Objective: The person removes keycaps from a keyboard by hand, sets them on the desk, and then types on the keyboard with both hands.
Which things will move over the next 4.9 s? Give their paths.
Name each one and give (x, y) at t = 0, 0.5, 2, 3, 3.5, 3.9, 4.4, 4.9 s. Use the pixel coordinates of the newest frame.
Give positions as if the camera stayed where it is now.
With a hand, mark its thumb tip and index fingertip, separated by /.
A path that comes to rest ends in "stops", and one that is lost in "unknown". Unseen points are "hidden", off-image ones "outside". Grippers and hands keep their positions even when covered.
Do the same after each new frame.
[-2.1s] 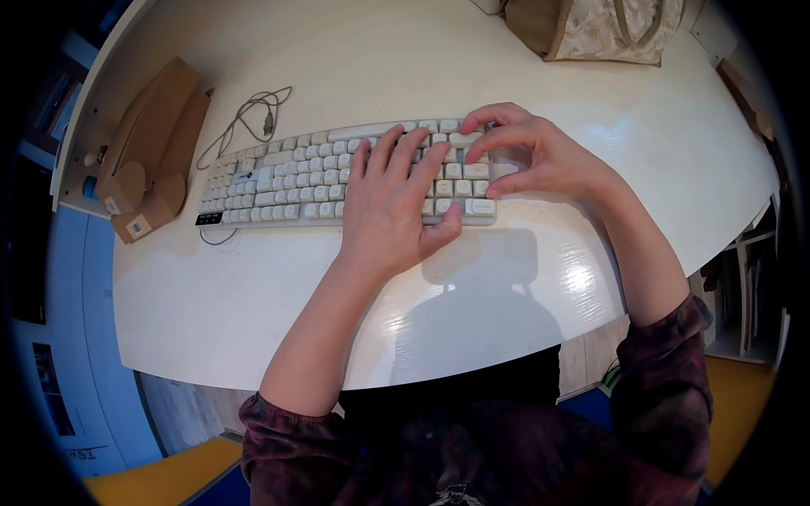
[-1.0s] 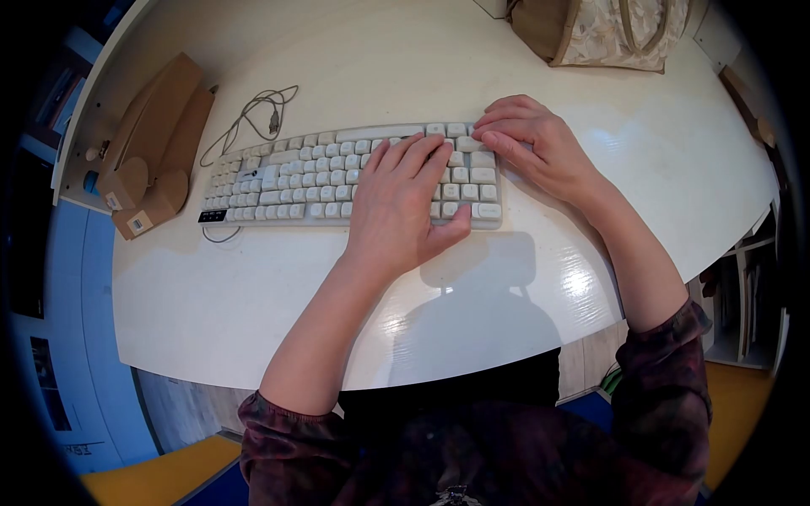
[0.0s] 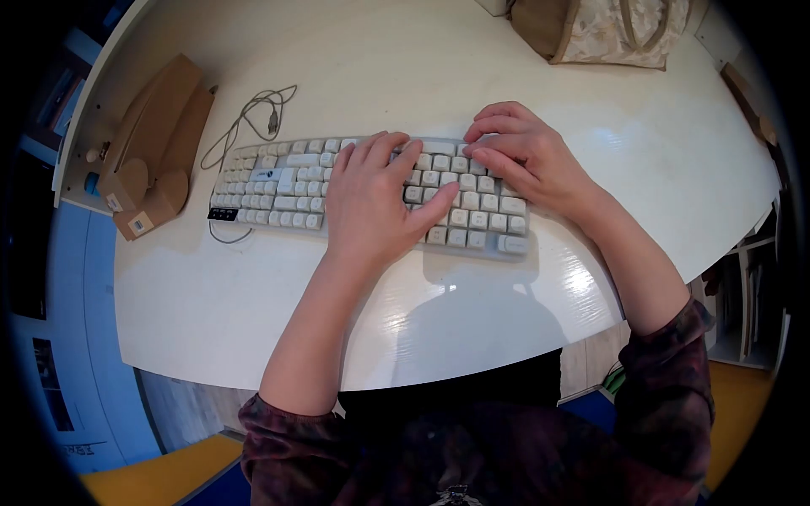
white wired keyboard: (354, 188) (358, 194) (410, 194) (410, 197) (411, 197) (415, 199) stops
left hand: (442, 190)/(413, 146) (443, 178)/(415, 135) (373, 152)/(365, 152) (373, 155)/(361, 158) (390, 154)/(377, 154) (397, 157)/(374, 161) (394, 156)/(377, 160) (406, 159)/(396, 153)

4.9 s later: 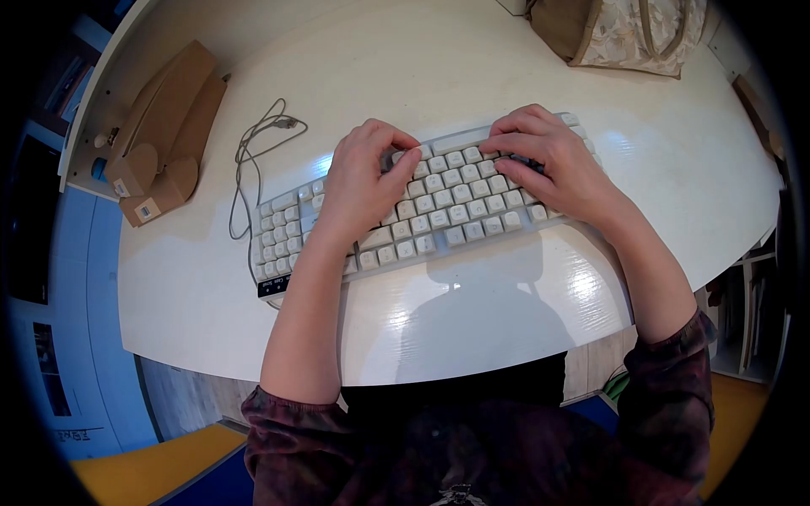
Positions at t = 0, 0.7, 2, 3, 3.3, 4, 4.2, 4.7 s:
white wired keyboard: (421, 199) (423, 199) (427, 197) (429, 197) (428, 197) (428, 193) (427, 185) (456, 158)
left hand: (414, 154)/(405, 148) (426, 168)/(409, 148) (444, 171)/(437, 134) (432, 149)/(429, 128) (445, 171)/(433, 132) (432, 158)/(431, 118) (384, 130)/(383, 92) (329, 188)/(312, 151)

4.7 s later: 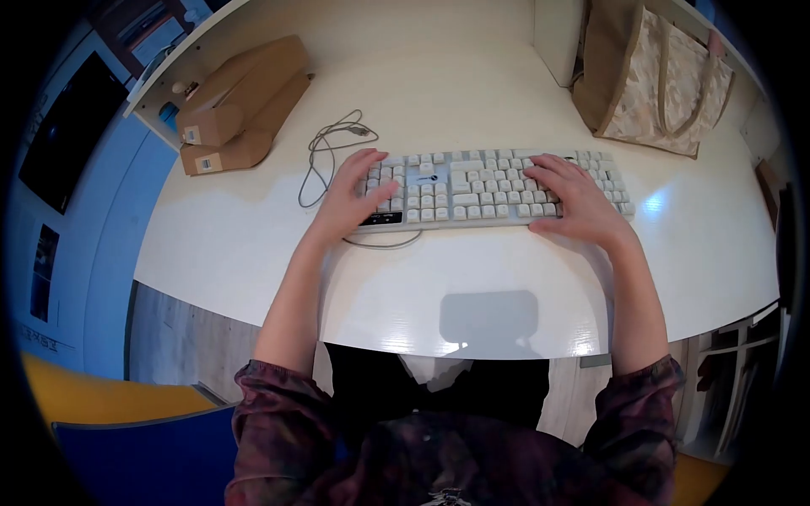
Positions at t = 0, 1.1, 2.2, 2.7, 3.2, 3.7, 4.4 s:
white wired keyboard: (491, 187) (488, 182) (482, 184) (480, 184) stops
white keycap: hidden hidden (465, 212) (465, 212) (463, 213) (457, 228) (447, 251)
left hand: (391, 185)/(383, 155) (421, 218)/(422, 179) (432, 229)/(423, 182) (434, 229)/(430, 181) (434, 229)/(430, 183) unknown
right hand: (537, 227)/(528, 172) (531, 226)/(526, 166) (468, 222)/(465, 179) (458, 222)/(452, 186) (460, 211)/(457, 192) (455, 255)/(454, 241) (479, 225)/(469, 197)

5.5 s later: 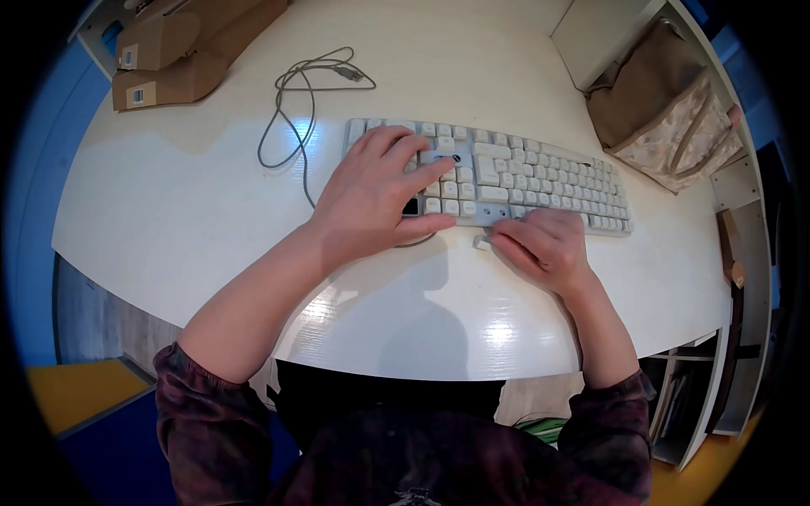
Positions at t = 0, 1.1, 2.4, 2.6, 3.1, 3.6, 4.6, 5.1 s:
white wired keyboard: (508, 180) (505, 179) (506, 178) (504, 175) (502, 173) (501, 174) (493, 170) (490, 177)
white keycap: hidden hidden (529, 210) (525, 205) (542, 191) (519, 254) (520, 262) (520, 262)
left hand: (438, 219)/(446, 163) (435, 217)/(443, 161) (433, 217)/(441, 162) (430, 214)/(438, 159) (427, 212)/(437, 158) (428, 212)/(439, 155) (419, 201)/(424, 151) (425, 197)/(421, 145)
right hand: (494, 239)/(501, 231) (506, 218)/(504, 187) (523, 227)/(519, 189) (519, 218)/(517, 188) (539, 195)/(537, 184) (512, 271)/(511, 248) (530, 218)/(534, 196) (527, 220)/(535, 205)

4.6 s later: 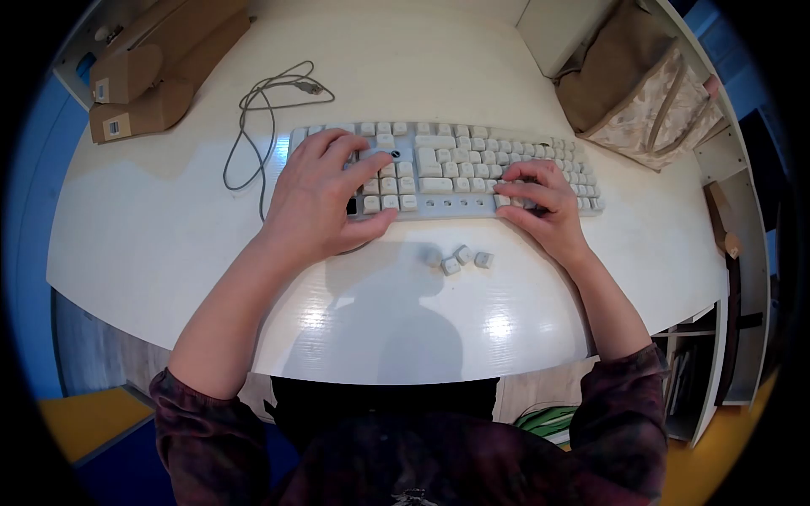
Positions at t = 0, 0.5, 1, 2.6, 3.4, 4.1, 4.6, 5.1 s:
white keycap: (451, 266) (451, 266) (451, 266) (451, 266) (451, 266) (437, 274) stops
white keycap: (502, 200) (498, 210) (496, 208) (501, 261) (490, 271) stops
right hand: (500, 214)/(500, 192) (495, 217)/(501, 201) (494, 217)/(499, 201) (494, 275)/(488, 253) (461, 295)/(458, 252) (437, 295)/(428, 264) (502, 220)/(502, 182) (501, 214)/(500, 184)

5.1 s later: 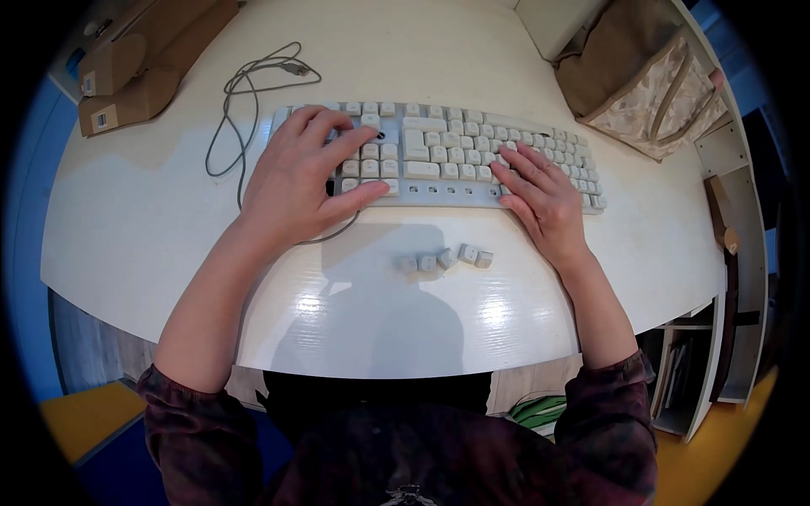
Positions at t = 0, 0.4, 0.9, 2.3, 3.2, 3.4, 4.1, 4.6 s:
white keycap: (506, 191) (514, 180) (511, 235) (499, 250) stops
white keycap: (524, 194) (524, 194) (524, 194) (524, 187) (516, 256) stops
right hand: (496, 198)/(495, 167) (512, 178)/(510, 166) (506, 246)/(507, 231) (520, 181)/(508, 156) (529, 206)/(535, 173) (523, 207)/(525, 165) (544, 170)/(533, 165) (539, 203)/(545, 182)

